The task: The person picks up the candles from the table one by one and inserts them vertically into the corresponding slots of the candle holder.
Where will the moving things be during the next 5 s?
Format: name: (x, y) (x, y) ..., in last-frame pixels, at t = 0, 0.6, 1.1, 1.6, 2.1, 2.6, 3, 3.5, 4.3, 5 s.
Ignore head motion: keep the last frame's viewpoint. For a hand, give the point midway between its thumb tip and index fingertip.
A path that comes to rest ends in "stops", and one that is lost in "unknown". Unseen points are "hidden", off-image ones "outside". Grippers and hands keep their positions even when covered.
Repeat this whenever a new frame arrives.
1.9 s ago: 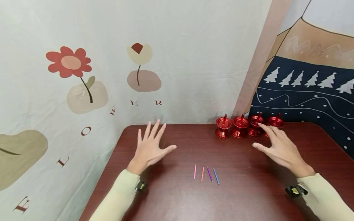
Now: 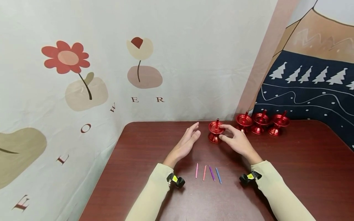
red metal candle holder: (216, 131) (204, 139) (201, 142) (201, 143) (201, 143) (200, 143) (201, 142) (200, 142) (202, 144) (207, 146)
thin blue candle: (218, 175) (218, 175) (218, 175) (218, 175) (219, 175) (218, 173) (219, 169) (218, 166) (214, 139) (215, 130)
left hand: (195, 127) (199, 133) (198, 136) (196, 138) (196, 138) (196, 138) (197, 138) (197, 139) (198, 140) (203, 142)
right hand: (215, 131) (204, 139) (207, 144) (214, 173) (215, 175) (216, 177) (218, 171) (219, 167) (211, 145) (208, 132)

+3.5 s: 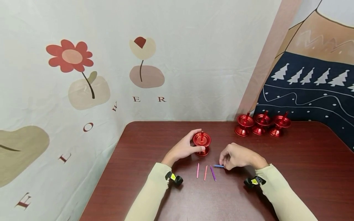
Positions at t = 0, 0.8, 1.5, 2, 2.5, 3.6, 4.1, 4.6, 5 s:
red metal candle holder: (202, 142) (204, 144) (208, 146) (209, 146) (209, 146) (206, 145) (194, 141) (182, 139) (181, 139)
thin blue candle: (219, 166) (215, 139) (217, 130) (215, 131) (212, 130) (207, 129) (193, 126) (180, 125) (179, 125)
left hand: (198, 139) (200, 140) (205, 142) (206, 143) (206, 143) (203, 141) (190, 137) (178, 135) (173, 126)
right hand: (220, 167) (213, 145) (210, 132) (208, 133) (207, 134) (212, 130) (241, 119) (244, 121) (244, 121)

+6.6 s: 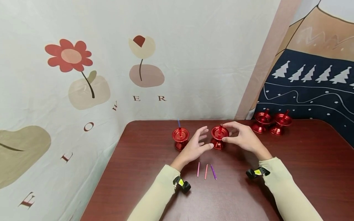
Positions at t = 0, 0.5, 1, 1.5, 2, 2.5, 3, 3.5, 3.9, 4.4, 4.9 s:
red metal candle holder: (219, 137) (211, 140) (208, 140) (207, 140) (208, 141) (208, 140) (208, 141) (210, 142) (213, 145) stops
thin purple candle: (213, 172) (213, 172) (213, 172) (213, 172) (214, 170) (216, 165) (219, 153) (222, 131) (220, 127) (218, 128) (216, 129)
left hand: (205, 135) (204, 136) (203, 137) (203, 136) (203, 136) (203, 136) (203, 136) (206, 138) (209, 141) stops
right hand: (218, 133) (209, 137) (212, 141) (211, 169) (211, 174) (217, 165) (219, 156) (216, 136) (214, 130) (212, 131) (210, 132)

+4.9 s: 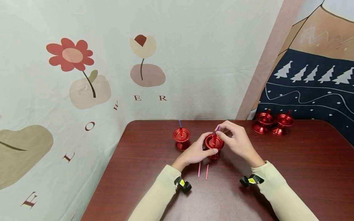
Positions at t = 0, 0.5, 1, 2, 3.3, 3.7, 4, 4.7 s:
red metal candle holder: (214, 145) (214, 146) (212, 142) (205, 136) stops
red metal candle holder: (263, 122) (263, 122) (263, 122) (263, 122) (256, 124) (247, 127) (240, 131) (230, 137)
thin purple candle: (217, 129) (216, 130) (215, 127) (205, 121) stops
left hand: (211, 142) (211, 141) (207, 138) (198, 132) (197, 130) (198, 131) (198, 133) (203, 165)
right hand: (211, 132) (211, 134) (211, 138) (252, 117) (257, 119) (246, 122) (237, 126) (228, 132)

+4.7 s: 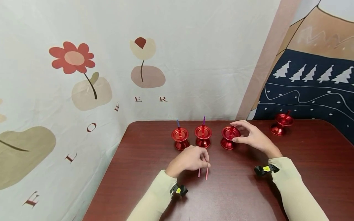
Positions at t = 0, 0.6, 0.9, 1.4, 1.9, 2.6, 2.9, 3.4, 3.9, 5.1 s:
red metal candle holder: (230, 137) (229, 138) (228, 138) (228, 138) (228, 137) (227, 138) (225, 140) (221, 146) (221, 147) (218, 152)
thin salmon-orange candle: (207, 173) (211, 170) (213, 169) (214, 168) (215, 167) (220, 148) (219, 143) (218, 144) (218, 146) (214, 138)
left hand: (203, 165) (204, 173) (206, 169) (205, 168) (210, 161) (211, 145) (209, 142) (209, 143) (209, 146) (211, 139)
right hand: (228, 132) (226, 132) (226, 132) (226, 133) (226, 133) (225, 134) (223, 136) (217, 142) (216, 142) (212, 150)

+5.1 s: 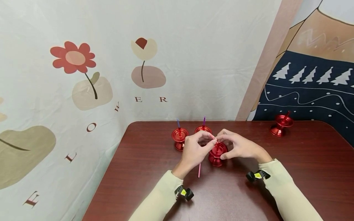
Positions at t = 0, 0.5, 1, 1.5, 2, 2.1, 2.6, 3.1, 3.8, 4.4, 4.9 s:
red metal candle holder: (218, 153) (217, 154) (217, 155) (217, 155) (218, 154) (219, 153) (223, 144) (225, 137) stops
thin salmon-orange candle: (215, 139) (217, 140) (218, 140) (219, 139) (219, 138) (221, 137) (227, 129) (229, 122) stops
thin pink candle: (199, 171) (199, 171) (199, 171) (199, 171) (199, 171) (199, 171) (199, 171) (200, 169) (205, 162) (213, 153) (213, 148)
left hand: (211, 140) (213, 140) (214, 141) (215, 140) (214, 144) (211, 146) (200, 160) (194, 174) (197, 167) (205, 157) (208, 152)
right hand: (212, 150) (211, 152) (211, 153) (211, 153) (214, 152) (213, 151) (219, 143) (223, 133) (278, 116) (283, 117) (279, 119)

